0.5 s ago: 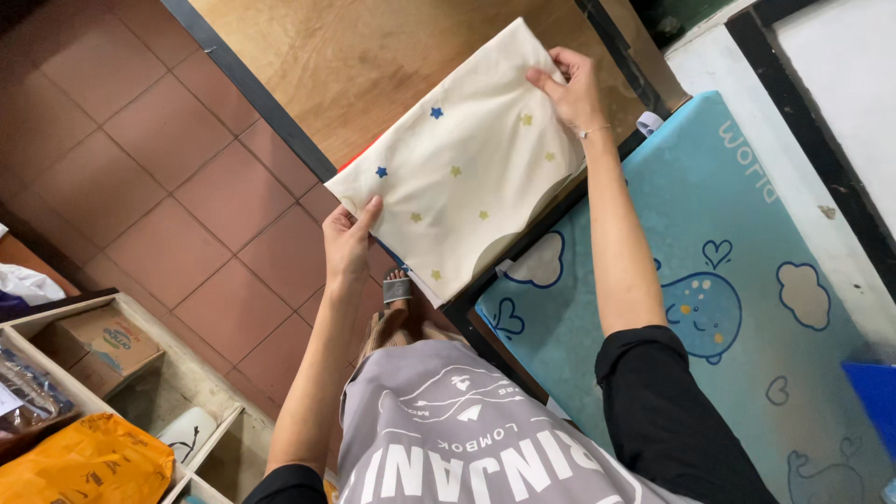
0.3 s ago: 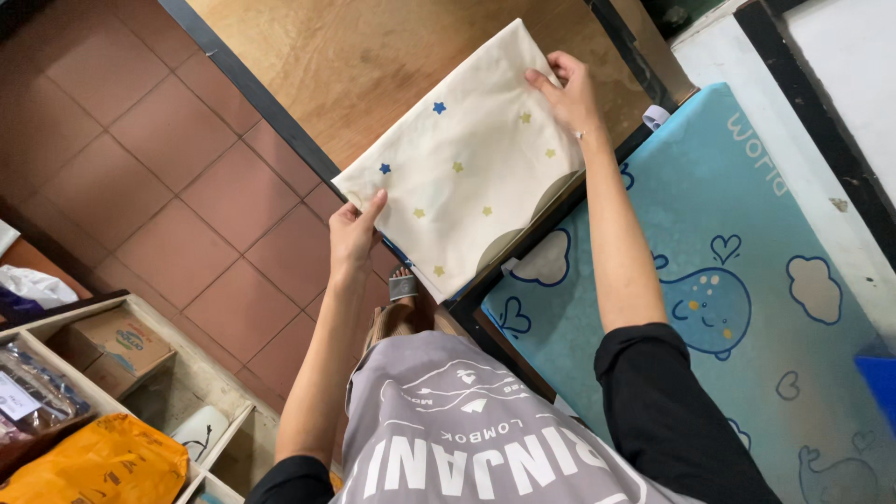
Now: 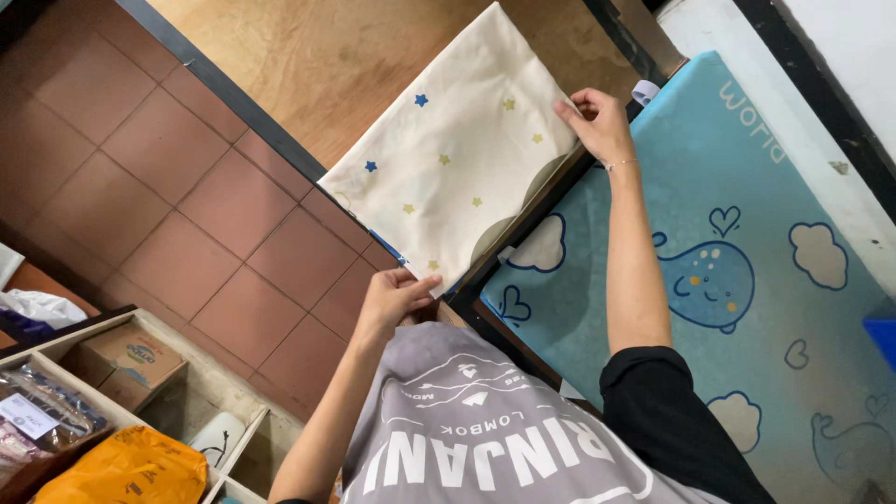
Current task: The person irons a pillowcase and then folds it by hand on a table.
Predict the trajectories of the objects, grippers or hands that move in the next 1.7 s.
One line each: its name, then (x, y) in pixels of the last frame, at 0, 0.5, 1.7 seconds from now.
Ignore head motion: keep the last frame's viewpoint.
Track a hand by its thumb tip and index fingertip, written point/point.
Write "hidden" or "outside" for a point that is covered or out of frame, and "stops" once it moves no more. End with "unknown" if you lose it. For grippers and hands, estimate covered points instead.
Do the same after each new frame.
left hand: (439, 277)/(430, 287) (437, 270)/(417, 290) (487, 273)/(471, 206)
right hand: (554, 104)/(565, 110) (594, 116)/(602, 103) (578, 162)/(600, 140)

